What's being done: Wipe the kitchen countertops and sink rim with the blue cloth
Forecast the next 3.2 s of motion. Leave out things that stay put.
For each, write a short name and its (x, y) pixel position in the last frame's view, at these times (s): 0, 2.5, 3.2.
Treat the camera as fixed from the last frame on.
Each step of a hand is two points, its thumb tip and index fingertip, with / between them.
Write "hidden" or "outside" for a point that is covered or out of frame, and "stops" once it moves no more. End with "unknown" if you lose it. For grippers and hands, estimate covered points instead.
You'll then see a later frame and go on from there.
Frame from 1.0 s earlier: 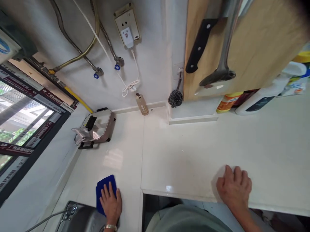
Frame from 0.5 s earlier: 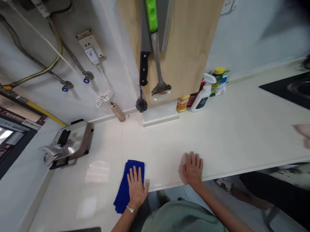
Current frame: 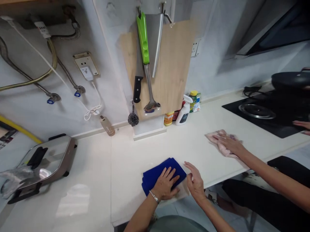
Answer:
blue cloth: (162, 177) (172, 154) (202, 180)
right hand: (189, 175)/(185, 163) (169, 152)/(165, 142) (198, 173)/(204, 164)

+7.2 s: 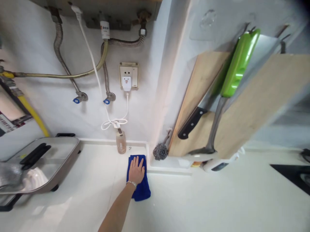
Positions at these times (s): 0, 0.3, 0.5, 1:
blue cloth: (138, 177) (140, 203) outside outside
left hand: (143, 167)/(143, 159) (146, 190)/(146, 178) (161, 218)/(162, 200) outside

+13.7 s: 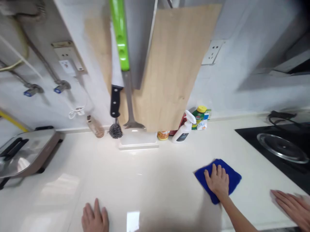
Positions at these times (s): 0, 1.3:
blue cloth: (218, 180) outside
right hand: (206, 172)/(214, 166) outside

